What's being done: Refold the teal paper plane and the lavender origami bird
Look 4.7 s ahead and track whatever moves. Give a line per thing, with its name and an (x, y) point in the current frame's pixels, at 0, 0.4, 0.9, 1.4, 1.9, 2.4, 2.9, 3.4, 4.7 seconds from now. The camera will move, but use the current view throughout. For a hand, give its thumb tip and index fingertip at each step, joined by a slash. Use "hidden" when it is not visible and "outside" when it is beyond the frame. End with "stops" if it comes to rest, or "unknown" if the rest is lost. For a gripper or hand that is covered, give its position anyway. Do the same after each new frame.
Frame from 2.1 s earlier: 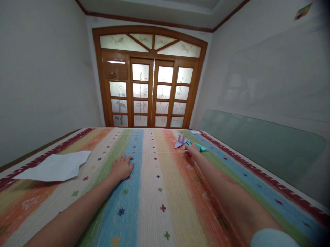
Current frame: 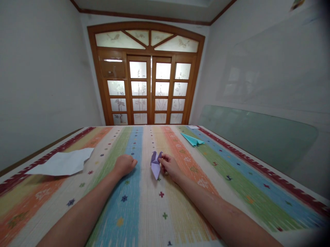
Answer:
left hand: (135, 160)/(131, 166) (130, 160)/(135, 160) (131, 166)/(135, 167) (135, 161)/(138, 161) (135, 161)/(139, 160) (134, 162)/(140, 164) (135, 160)/(136, 163) (136, 162)/(135, 165) (143, 162)/(144, 157)

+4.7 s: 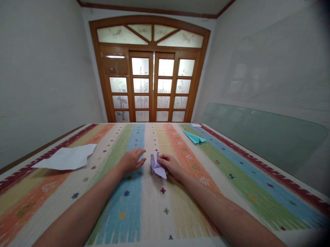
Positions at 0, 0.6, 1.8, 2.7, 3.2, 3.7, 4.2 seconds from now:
lavender origami paper bird: (157, 167) (155, 169) (155, 172) (154, 167) (150, 169) (149, 164) (151, 171)
left hand: (145, 159)/(146, 153) (148, 160)/(151, 157) (147, 160)/(148, 154) (150, 158)/(151, 158) (148, 155)/(148, 156) (143, 154)/(143, 156) (144, 152)/(146, 161)
right hand: (158, 160)/(159, 163) (156, 163)/(159, 167) (155, 166)/(159, 169) (157, 160)/(158, 163) (158, 158)/(157, 161) (165, 151)/(163, 151) (154, 166)/(151, 167)

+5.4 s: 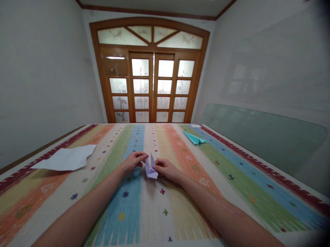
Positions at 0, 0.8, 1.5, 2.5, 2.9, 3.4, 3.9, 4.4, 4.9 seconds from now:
lavender origami paper bird: (151, 169) (148, 171) (154, 163) (160, 154) (161, 154) (158, 155) (152, 154) (148, 156) (154, 153)
left hand: (147, 157)/(148, 158) (149, 158)/(148, 160) (144, 155)/(144, 156) (146, 160)/(147, 160) (149, 165)/(150, 165) (148, 161)/(149, 155) (145, 152)/(147, 154) (143, 151)/(144, 152) (147, 160)/(151, 153)
right hand: (153, 167)/(156, 169) (153, 169)/(152, 166) (160, 157)/(159, 158) (169, 151)/(169, 150) (169, 151)/(170, 151) (167, 153)/(169, 152) (163, 159)/(165, 156) (155, 166)/(159, 163) (157, 161)/(158, 153)

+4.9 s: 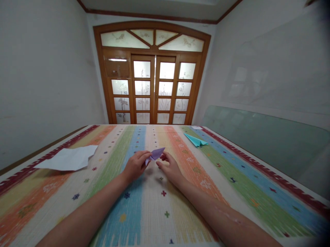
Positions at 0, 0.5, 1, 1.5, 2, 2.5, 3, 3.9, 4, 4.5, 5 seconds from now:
lavender origami paper bird: (155, 154) (154, 161) (155, 160) (155, 162) (154, 160) (149, 161) (148, 159) (152, 160) (151, 159) (153, 161) (154, 163)
left hand: (149, 161)/(153, 155) (151, 164)/(155, 156) (151, 163)/(153, 158) (153, 165)/(154, 160) (152, 160)/(152, 161) (149, 154)/(149, 155) (145, 151)/(145, 152) (150, 157)/(150, 152) (149, 156)/(149, 151) (152, 159)/(153, 153) (153, 161)/(154, 156)
right hand: (158, 162)/(159, 154) (158, 163)/(154, 161) (158, 164)/(155, 160) (158, 163)/(154, 163) (157, 163)/(154, 163) (158, 164)/(154, 164) (158, 165)/(154, 161) (157, 168)/(151, 159) (159, 166)/(152, 158) (158, 163)/(157, 158) (156, 167)/(160, 163)

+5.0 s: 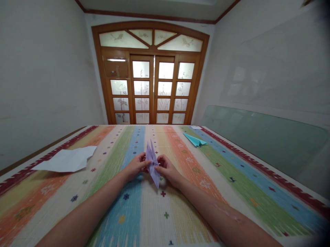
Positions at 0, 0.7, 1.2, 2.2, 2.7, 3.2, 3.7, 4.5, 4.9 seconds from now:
lavender origami paper bird: (153, 163) (154, 162) (156, 163) (155, 161) (155, 160) (155, 161) (156, 162) (157, 165) (156, 157)
left hand: (152, 161)/(153, 156) (150, 162)/(149, 149) (150, 165)/(156, 153) (152, 166)/(155, 160) (153, 166)/(151, 163) (151, 165)/(153, 159) (152, 167)/(154, 157) (152, 168)/(159, 163) (148, 162)/(153, 155)
right hand: (155, 168)/(159, 163) (156, 164)/(159, 166) (157, 164)/(158, 163) (159, 161)/(156, 161) (161, 159)/(159, 163) (160, 160)/(158, 163) (161, 159)/(159, 164) (160, 158)/(159, 164) (168, 154)/(163, 153)

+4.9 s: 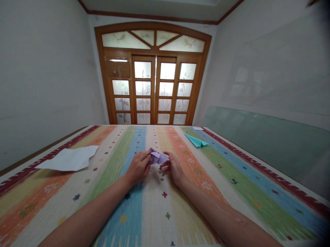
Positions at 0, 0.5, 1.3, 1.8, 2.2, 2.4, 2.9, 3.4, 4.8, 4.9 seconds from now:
lavender origami paper bird: (158, 157) (155, 159) (154, 160) (154, 160) (151, 161) (149, 162) (146, 161) (146, 161) (151, 169) (151, 170)
left hand: (149, 163)/(154, 156) (150, 160)/(151, 157) (146, 159)/(152, 158) (146, 158)/(150, 156) (139, 154)/(141, 153) (137, 154)/(137, 153) (138, 152)/(138, 151) (139, 155)/(141, 153) stops
right hand: (170, 155)/(164, 153) (162, 161)/(157, 162) (161, 163)/(160, 159) (161, 162)/(159, 161) (165, 157)/(163, 158) (167, 157)/(164, 158) (165, 159)/(162, 153) (162, 165)/(157, 163) (166, 160)/(165, 155) (165, 160)/(164, 155)

